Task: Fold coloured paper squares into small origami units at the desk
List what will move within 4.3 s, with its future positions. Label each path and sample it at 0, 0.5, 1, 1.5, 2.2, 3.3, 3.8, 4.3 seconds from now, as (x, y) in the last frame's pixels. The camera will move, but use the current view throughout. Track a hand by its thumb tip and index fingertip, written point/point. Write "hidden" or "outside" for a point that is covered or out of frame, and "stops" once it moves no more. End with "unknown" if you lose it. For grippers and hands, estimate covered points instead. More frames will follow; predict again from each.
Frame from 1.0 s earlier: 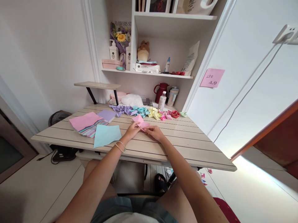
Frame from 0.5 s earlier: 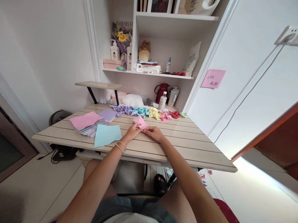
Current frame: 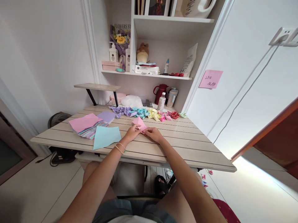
left hand: (141, 130)/(141, 127) (142, 131)/(141, 127) (142, 131)/(142, 127) (142, 131)/(143, 129) (144, 131)/(143, 130) (143, 132)/(144, 132) stops

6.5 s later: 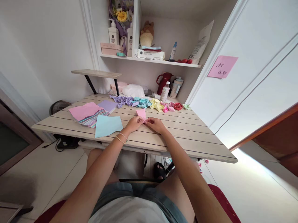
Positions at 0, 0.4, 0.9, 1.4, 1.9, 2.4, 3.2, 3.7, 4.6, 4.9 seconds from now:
right hand: (146, 124)/(145, 123) (147, 121)/(146, 122) (147, 120)/(148, 119) (149, 117)/(150, 122) (145, 123)/(148, 126) stops

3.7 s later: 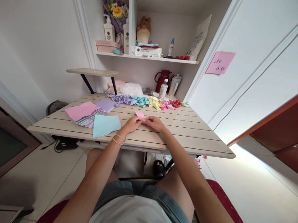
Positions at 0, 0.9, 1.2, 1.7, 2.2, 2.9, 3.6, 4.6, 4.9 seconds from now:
left hand: (143, 122)/(144, 123) (142, 122)/(144, 123) (143, 122)/(144, 124) (143, 122)/(143, 124) (142, 123)/(144, 124) (142, 119)/(144, 120) (141, 116)/(140, 119) (142, 123)/(142, 123) (143, 124)/(142, 123)
right hand: (143, 122)/(144, 123) (143, 122)/(144, 123) (143, 122)/(144, 124) (143, 123)/(144, 124) (143, 126)/(143, 124) (147, 118)/(148, 122) (147, 118)/(146, 117) (143, 126)/(142, 122) (143, 125)/(142, 122)

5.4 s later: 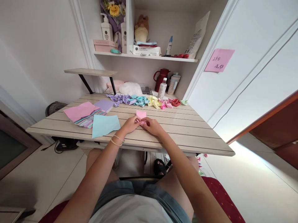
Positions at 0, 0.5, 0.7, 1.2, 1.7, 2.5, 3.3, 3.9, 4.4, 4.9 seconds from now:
pink folded origami paper: (141, 116) (141, 116) (141, 116) (141, 116) (141, 117) (141, 117) (140, 120) (138, 114) (140, 123) (137, 118)
left hand: (142, 123)/(141, 123) (143, 124)/(141, 123) (142, 123)/(141, 123) (142, 124)/(141, 123) (142, 124)/(141, 123) (142, 124)/(142, 123) (141, 125)/(140, 122) (141, 122)/(140, 121) (141, 128)/(141, 119) (142, 125)/(140, 116)
right hand: (142, 125)/(141, 122) (142, 125)/(141, 122) (142, 125)/(141, 122) (143, 126)/(141, 123) (143, 126)/(141, 122) (142, 126)/(141, 123) (143, 125)/(141, 122) (145, 120)/(145, 122) (151, 122)/(147, 125) (150, 119)/(148, 115)

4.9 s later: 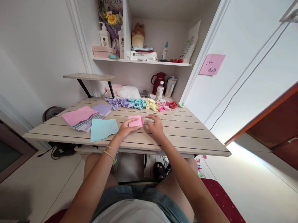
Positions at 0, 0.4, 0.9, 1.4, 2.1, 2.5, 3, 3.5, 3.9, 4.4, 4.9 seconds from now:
pink folded origami paper: (135, 121) (136, 120) (138, 122) (138, 121) (140, 127) (139, 127) (141, 128) (142, 132) (143, 131) (142, 131) (141, 125)
left hand: (140, 128)/(138, 119) (139, 128)/(137, 117) (137, 123)/(133, 113) (134, 120)/(135, 117) (141, 129)/(141, 126) (140, 125)/(140, 123) (142, 130)/(139, 122) (142, 129)/(139, 122) (141, 128)/(139, 122) (141, 127)/(139, 128) (139, 125)/(136, 125)
right hand: (148, 122)/(146, 118) (144, 125)/(142, 113) (146, 123)/(141, 119) (142, 124)/(140, 123) (142, 123)/(138, 119) (142, 123)/(140, 119) (140, 127)/(137, 122) (140, 126)/(139, 120) (141, 125)/(140, 120) stops

